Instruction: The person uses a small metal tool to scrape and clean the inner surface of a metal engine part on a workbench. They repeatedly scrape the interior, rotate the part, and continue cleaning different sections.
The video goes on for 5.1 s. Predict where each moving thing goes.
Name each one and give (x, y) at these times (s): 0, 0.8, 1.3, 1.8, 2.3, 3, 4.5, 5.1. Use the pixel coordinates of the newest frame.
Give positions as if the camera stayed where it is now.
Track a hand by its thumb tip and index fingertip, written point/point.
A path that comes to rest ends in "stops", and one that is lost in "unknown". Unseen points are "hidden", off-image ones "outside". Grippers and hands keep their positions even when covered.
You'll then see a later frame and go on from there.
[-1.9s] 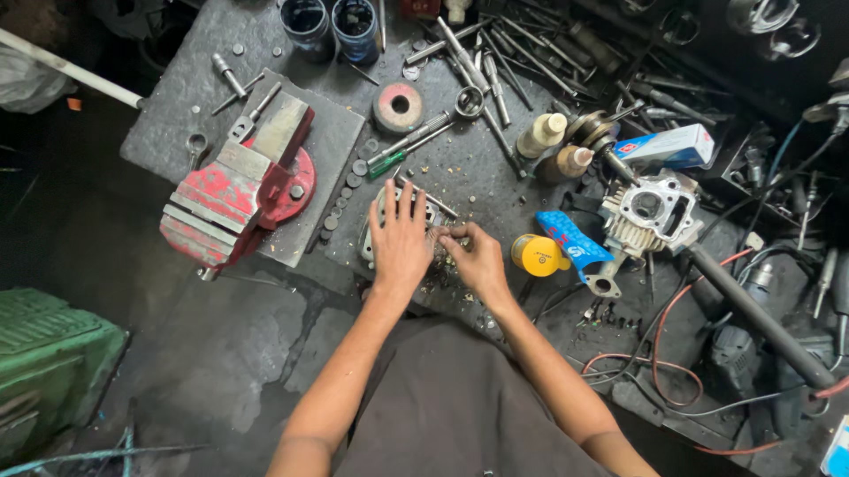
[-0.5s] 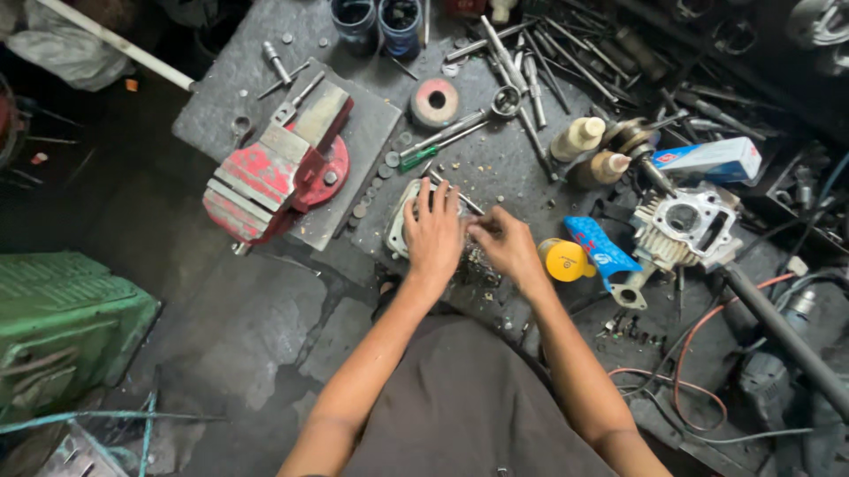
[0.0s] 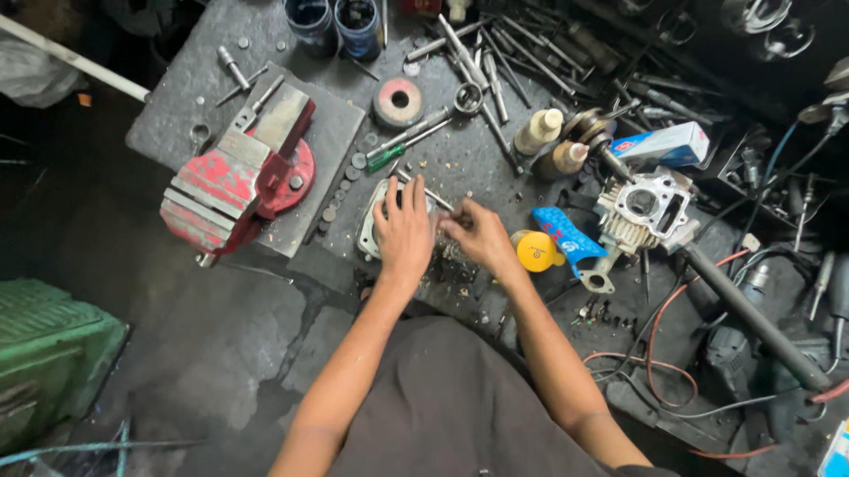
silver engine cylinder block: (394, 223) (395, 227) (381, 209) (379, 208) (385, 212) stops
small flat metal scraper: (452, 219) (477, 215) (460, 232) (423, 235) (432, 229) (438, 214) (438, 205) (469, 209)
left hand: (434, 214)/(414, 179) (429, 257)/(367, 213) (371, 255)/(370, 188) (397, 249)/(366, 181) (397, 252)/(373, 185) (393, 251)/(374, 182) (388, 247)/(374, 182) (382, 253)/(373, 192)
right hand: (445, 225)/(455, 220) (484, 228)/(485, 218) (466, 241)/(467, 235) (421, 241)/(422, 230) (429, 236)/(428, 224) (435, 221)/(436, 212) (440, 213)/(442, 202) (473, 214)/(475, 204)

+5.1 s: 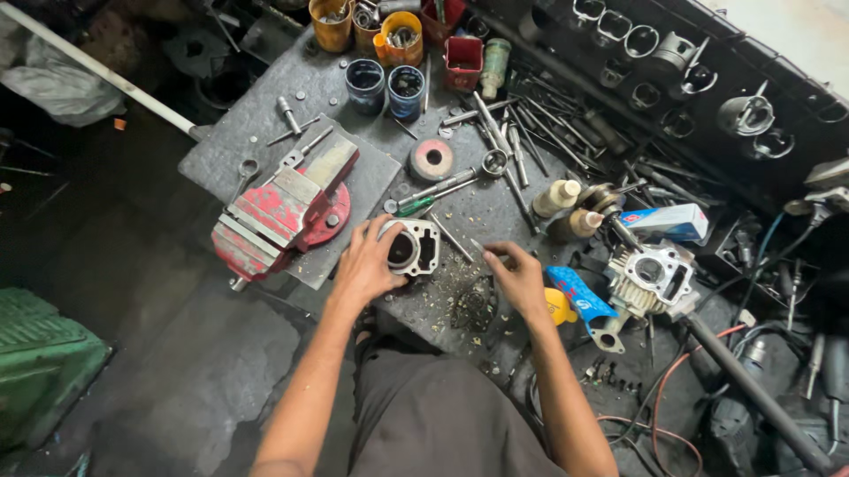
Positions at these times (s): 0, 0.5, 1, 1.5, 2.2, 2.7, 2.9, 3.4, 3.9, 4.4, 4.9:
silver engine cylinder block: (407, 248) (437, 272) (436, 276) (433, 279) (436, 281) (441, 283) (437, 279) stops
small flat metal scraper: (483, 250) (454, 293) (444, 303) (453, 303) (467, 315) (467, 308) (466, 300) (471, 298) stops
left hand: (400, 284)/(400, 226) (411, 299)/(446, 243) (428, 312)/(427, 253) (427, 317)/(429, 255) (450, 316)/(427, 280) (460, 307)/(435, 257) (461, 299)/(440, 257) (464, 296)/(444, 263) stops
right hand: (486, 255)/(488, 247) (455, 301)/(460, 290) (453, 311)/(452, 300) (456, 310)/(456, 303) (478, 330)/(481, 305) (464, 312)/(468, 301) (465, 306)/(468, 295) (467, 304)/(471, 291) stops

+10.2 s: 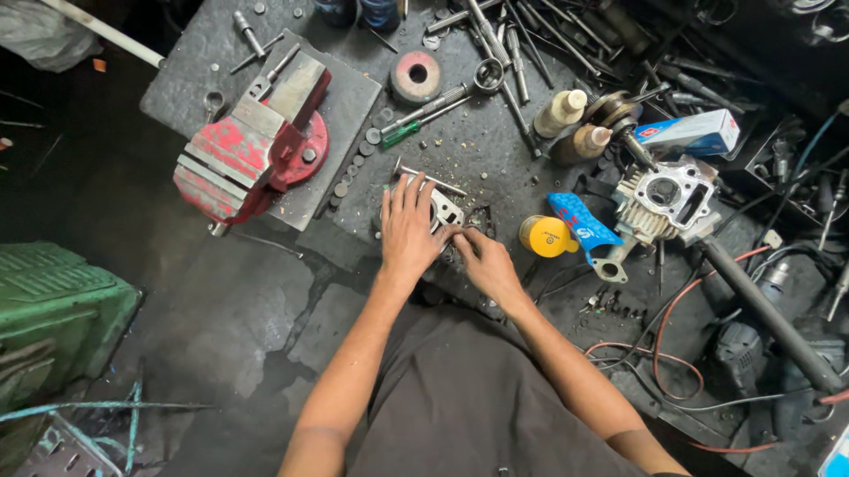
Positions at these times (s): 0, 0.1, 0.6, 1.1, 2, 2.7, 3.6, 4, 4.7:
small flat metal scraper: (459, 232) (458, 230) (473, 227) (473, 228) (473, 230) (470, 226) (471, 231) (476, 223) (468, 223)
left hand: (458, 227)/(428, 180) (457, 226)/(429, 179) (464, 217)/(431, 193) (465, 216)/(432, 194) (461, 216)/(434, 199) stops

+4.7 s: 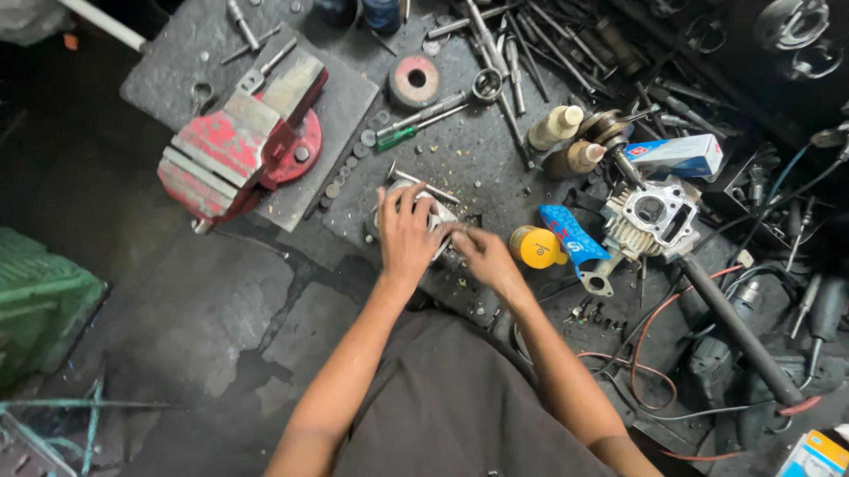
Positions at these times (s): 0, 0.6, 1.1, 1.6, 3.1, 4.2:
silver engine cylinder block: (418, 220) (421, 222) (420, 220) (413, 226) (397, 199) (398, 201)
small flat metal scraper: (459, 232) (465, 229) (468, 225) (480, 250) (443, 217) (434, 240)
left hand: (453, 224)/(431, 208) (454, 225)/(430, 212) (456, 230)/(424, 193) (403, 273)/(417, 234) (409, 249)/(394, 199) (432, 234)/(405, 200)
right hand: (457, 237)/(452, 232) (455, 236)/(456, 238) (465, 229)/(478, 232) (475, 248)/(476, 238) (434, 220)/(434, 212) (430, 245)/(444, 239)

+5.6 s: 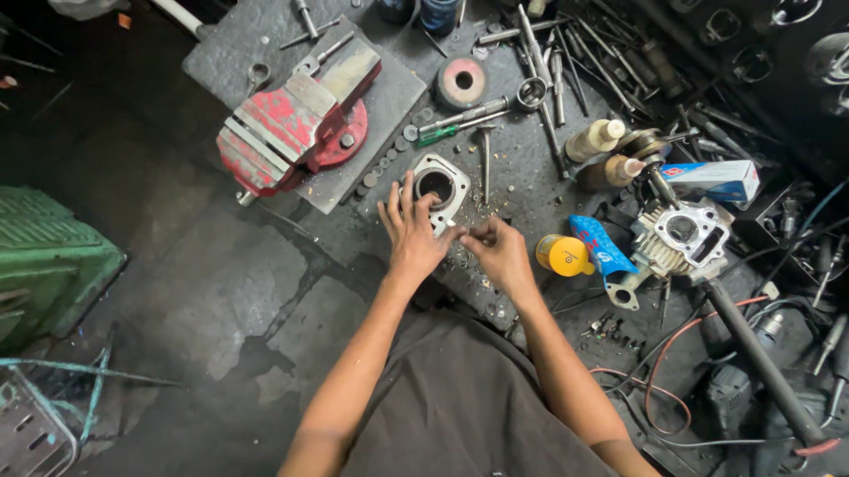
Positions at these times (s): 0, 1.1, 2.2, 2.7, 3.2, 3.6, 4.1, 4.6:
small flat metal scraper: (470, 235) (463, 226) (455, 228) (451, 231) (461, 225) (462, 224) (476, 202) (478, 202)
left hand: (461, 228)/(430, 197) (455, 233)/(437, 195) (448, 235)/(437, 196) stops
right hand: (463, 240)/(474, 239) (468, 234)/(482, 227) (459, 231)/(473, 228) (453, 237)/(466, 234) (471, 231)/(481, 225) (472, 233)/(480, 225) (489, 213)/(497, 209) (489, 212)/(498, 208)

